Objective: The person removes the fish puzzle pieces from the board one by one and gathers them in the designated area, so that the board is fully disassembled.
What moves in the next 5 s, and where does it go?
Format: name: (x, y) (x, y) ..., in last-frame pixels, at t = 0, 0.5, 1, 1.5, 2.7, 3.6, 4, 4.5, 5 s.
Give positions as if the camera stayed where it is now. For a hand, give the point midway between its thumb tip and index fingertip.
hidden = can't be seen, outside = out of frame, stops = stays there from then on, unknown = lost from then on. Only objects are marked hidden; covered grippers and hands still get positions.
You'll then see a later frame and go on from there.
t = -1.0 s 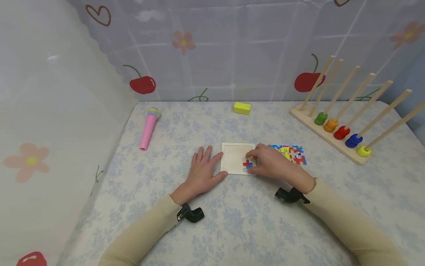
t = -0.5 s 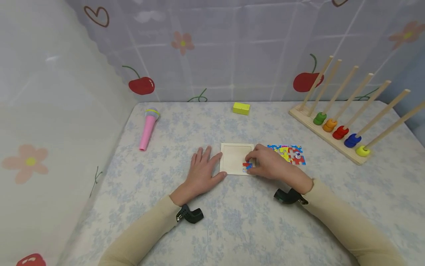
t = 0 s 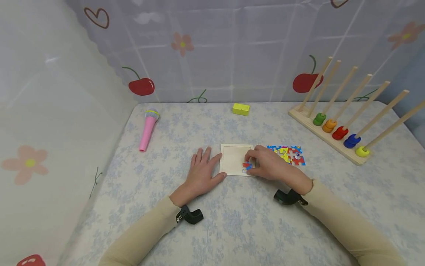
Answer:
red and blue jigsaw puzzle piece: (248, 166) (247, 165) (248, 163) (283, 154) (300, 168) (301, 169) (301, 169) (300, 170) hidden
right hand: (249, 169) (247, 169) (248, 166) (281, 156) (303, 167) stops

